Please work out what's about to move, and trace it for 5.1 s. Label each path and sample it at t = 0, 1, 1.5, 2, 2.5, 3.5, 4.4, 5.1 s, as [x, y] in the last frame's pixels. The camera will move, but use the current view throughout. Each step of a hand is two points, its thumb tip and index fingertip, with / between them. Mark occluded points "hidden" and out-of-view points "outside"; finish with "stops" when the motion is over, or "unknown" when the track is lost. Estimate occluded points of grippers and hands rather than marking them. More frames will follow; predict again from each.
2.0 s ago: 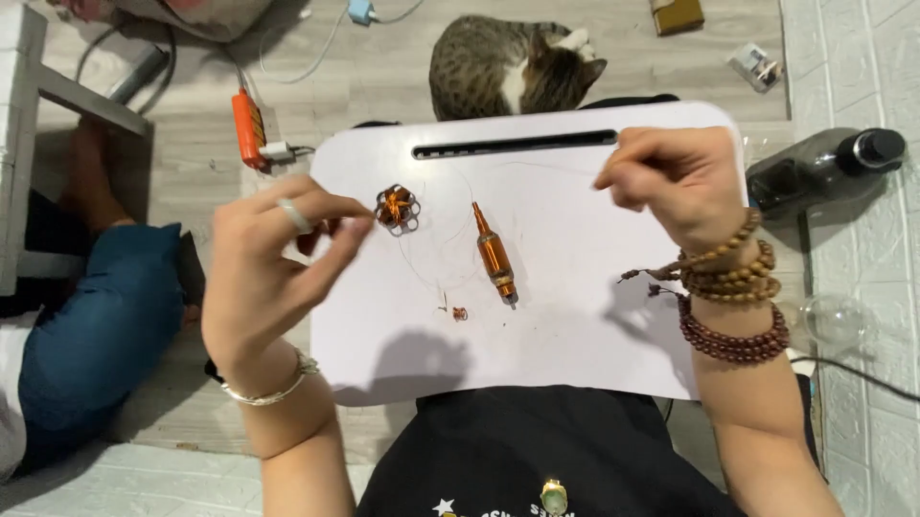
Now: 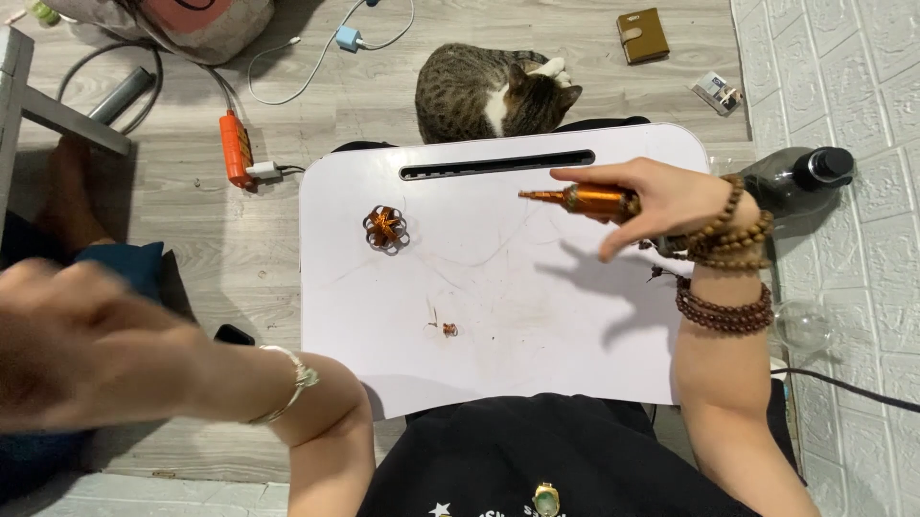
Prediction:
copper-wound motor armature: [592, 201] [652, 222] [657, 233] [635, 265] [651, 208] [641, 278] [604, 286] [588, 284]
thin copper wire strand: [460, 261] [542, 248] [541, 266] [549, 294] [524, 293] [559, 251] [555, 244] [550, 234]
left hand: [39, 292]/[80, 314] [500, 238]/[495, 241] [490, 246]/[491, 253] [533, 284]/[533, 281] [487, 272]/[495, 281] [527, 252]/[528, 250] [543, 254]/[545, 231] [537, 242]/[549, 244]
right hand: [600, 249]/[551, 177] [635, 234]/[628, 181] [622, 261]/[628, 187] [608, 291]/[602, 222] [614, 230]/[630, 163] [569, 254]/[595, 234] [547, 246]/[566, 233] [548, 238]/[554, 238]

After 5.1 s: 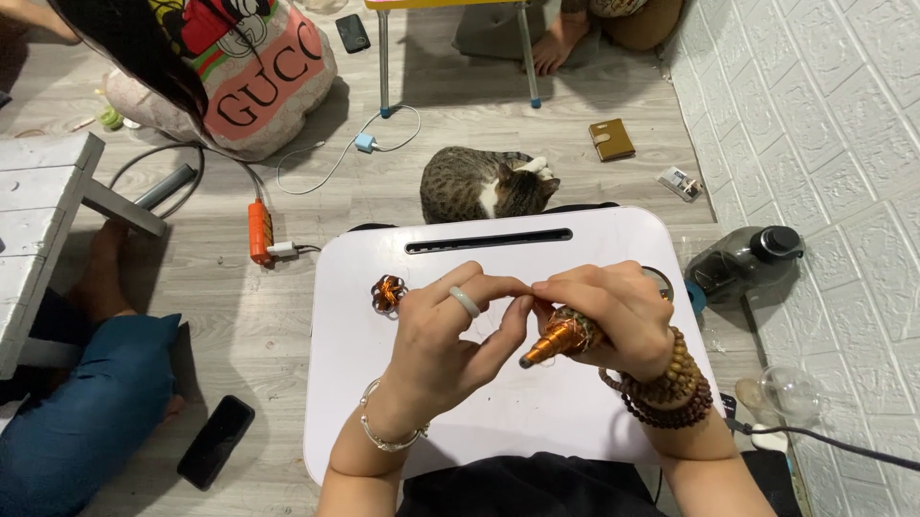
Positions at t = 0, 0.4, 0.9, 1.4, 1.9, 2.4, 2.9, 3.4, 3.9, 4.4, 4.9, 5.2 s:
copper-wound motor armature: [566, 333] [601, 319] [609, 225] [606, 238] [608, 240] [605, 244] [607, 251] [605, 252] [603, 253] [598, 255] [589, 259] [589, 266]
left hand: [522, 298]/[531, 299] [507, 292]/[514, 289] [536, 292]/[532, 284] [538, 293]/[537, 281] [545, 297]/[541, 284] [542, 296]/[535, 287] [542, 299]/[532, 288] [540, 300]/[534, 290] [542, 301]/[533, 292] [541, 301]/[531, 287] [560, 307]/[523, 260] [552, 306]/[527, 267]
right hand: [532, 296]/[535, 294] [542, 281]/[549, 294] [637, 230]/[594, 198] [624, 258]/[571, 197] [633, 259]/[584, 199] [625, 267]/[585, 205] [625, 278]/[590, 209] [626, 278]/[591, 213] [623, 282]/[588, 217] [615, 283]/[581, 218] [609, 285]/[582, 221] [599, 298]/[578, 231]

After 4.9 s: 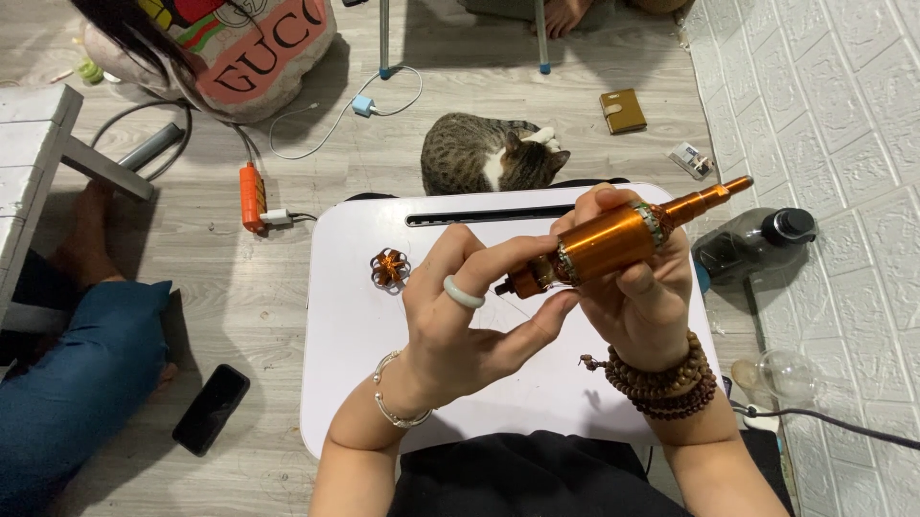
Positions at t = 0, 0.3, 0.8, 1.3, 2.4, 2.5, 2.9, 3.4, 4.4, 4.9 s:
copper-wound motor armature: [611, 241] [610, 249] [600, 254] [601, 260] [603, 235] [600, 231] [588, 225] [594, 230] [593, 243] [584, 250]
left hand: [575, 293]/[539, 241] [566, 291]/[543, 248] [566, 283]/[552, 248] [560, 294]/[538, 250] [530, 344]/[473, 256] [482, 338]/[457, 266] [477, 301]/[457, 259] [487, 274]/[484, 261] [507, 280]/[508, 267] [524, 292]/[520, 263]
right hand: [631, 270]/[603, 199] [619, 285]/[597, 210] [607, 286]/[595, 214] [606, 289]/[594, 220] [616, 263]/[600, 208] [616, 257]/[607, 222] [594, 247]/[586, 208] [601, 254]/[595, 225] [605, 267]/[601, 230] [593, 280]/[594, 227]

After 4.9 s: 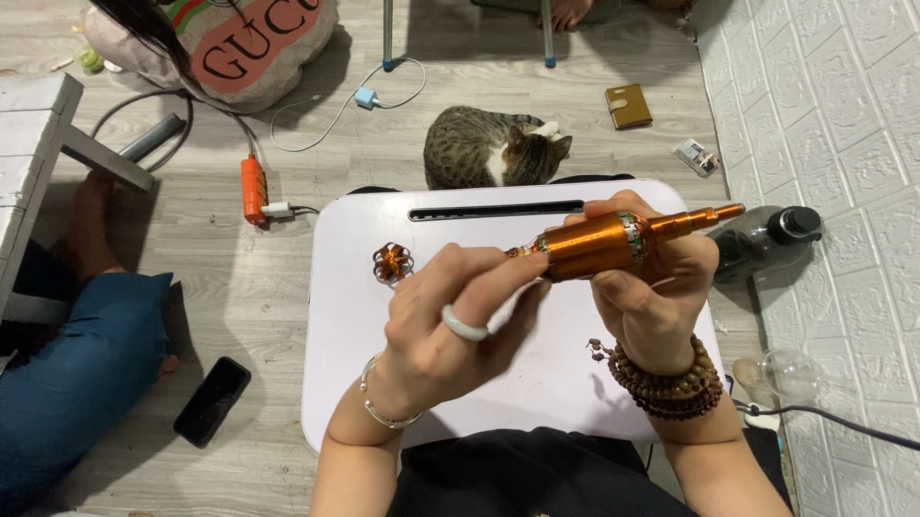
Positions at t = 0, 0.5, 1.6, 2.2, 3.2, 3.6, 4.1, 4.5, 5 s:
copper-wound motor armature: [597, 246] [598, 255] [610, 252] [599, 251] [507, 233] [530, 215] [552, 201] [578, 205] [582, 261]
thin copper wire strand: hidden hidden hidden hidden [447, 275] [453, 313] [423, 321] [483, 293] [530, 288]
left hand: [535, 288]/[531, 258] [520, 272]/[523, 262] [524, 267]/[531, 250] [529, 273]/[526, 255] [379, 321]/[387, 312] outside outside [353, 314]/[392, 319] [509, 296]/[513, 292]
right hand: [604, 276]/[605, 223] [589, 286]/[593, 214] [593, 282]/[607, 210] [579, 278]/[596, 207] [522, 246]/[508, 214] [533, 217]/[511, 187] [539, 191]/[525, 174] [583, 197]/[552, 169] [595, 263]/[568, 239]

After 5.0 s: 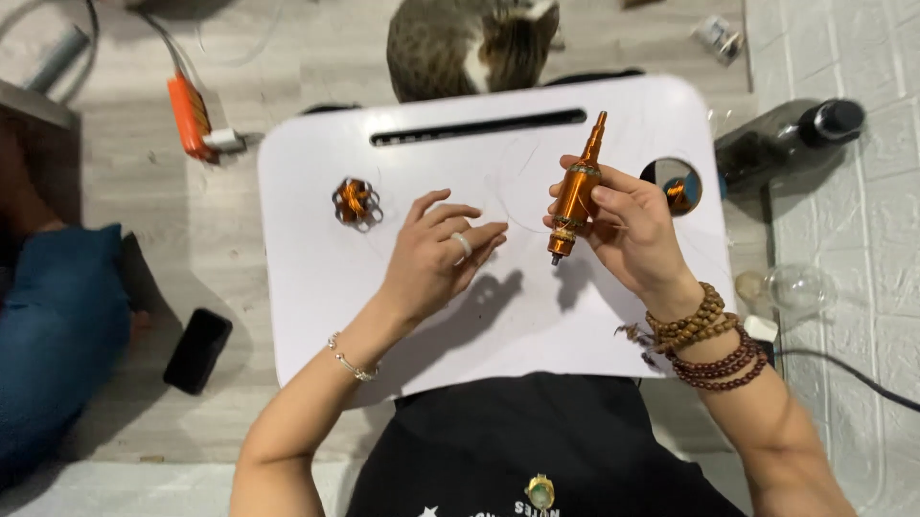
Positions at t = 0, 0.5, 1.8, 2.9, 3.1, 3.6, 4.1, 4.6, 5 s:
copper-wound motor armature: [578, 195] [570, 209] [553, 199] stops
thin copper wire strand: [520, 223] [526, 245] [499, 254] [495, 266] [485, 257] [537, 268] [502, 251] [482, 262] [462, 271]
left hand: [497, 233]/[502, 228] [494, 249]/[497, 243] [469, 254]/[483, 261] [464, 260]/[472, 256] [460, 245]/[477, 243] [469, 264]/[493, 258] [494, 271]/[499, 270] [463, 277]/[478, 281] [407, 278]/[413, 282]
right hand: [595, 191]/[565, 163] [567, 217]/[581, 186] [518, 268]/[511, 262] [523, 287]/[528, 221] [498, 249]/[486, 248] [585, 216]/[568, 226] [524, 230]/[511, 240] [508, 229]/[495, 246] [523, 248]/[514, 229]

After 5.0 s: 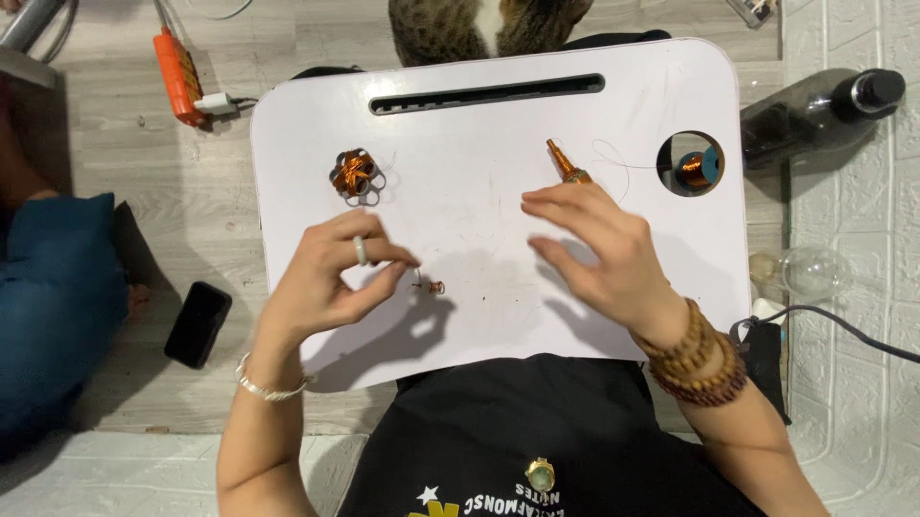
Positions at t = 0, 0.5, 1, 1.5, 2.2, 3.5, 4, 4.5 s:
copper-wound motor armature: [574, 174] [574, 174] [574, 174] [574, 174] [611, 180] [520, 166] [520, 166] [538, 156]
thin copper wire strand: [467, 251] [551, 230] [604, 122] [599, 157] [593, 238] [602, 191] [568, 148] [577, 129]
left hand: [409, 266]/[416, 270] [448, 200]/[454, 192] [570, 200]/[536, 209] [567, 177]/[569, 202] [598, 195]/[614, 167] [400, 207]/[432, 208] [505, 186]/[501, 146] [473, 120]/[485, 121]
right hand: [537, 231]/[526, 210] [611, 219]/[599, 193] [611, 150]/[614, 162] [625, 116]/[645, 133] [655, 117]/[645, 140] [689, 198]/[694, 200] [614, 212]/[611, 188] [549, 188]/[568, 181]

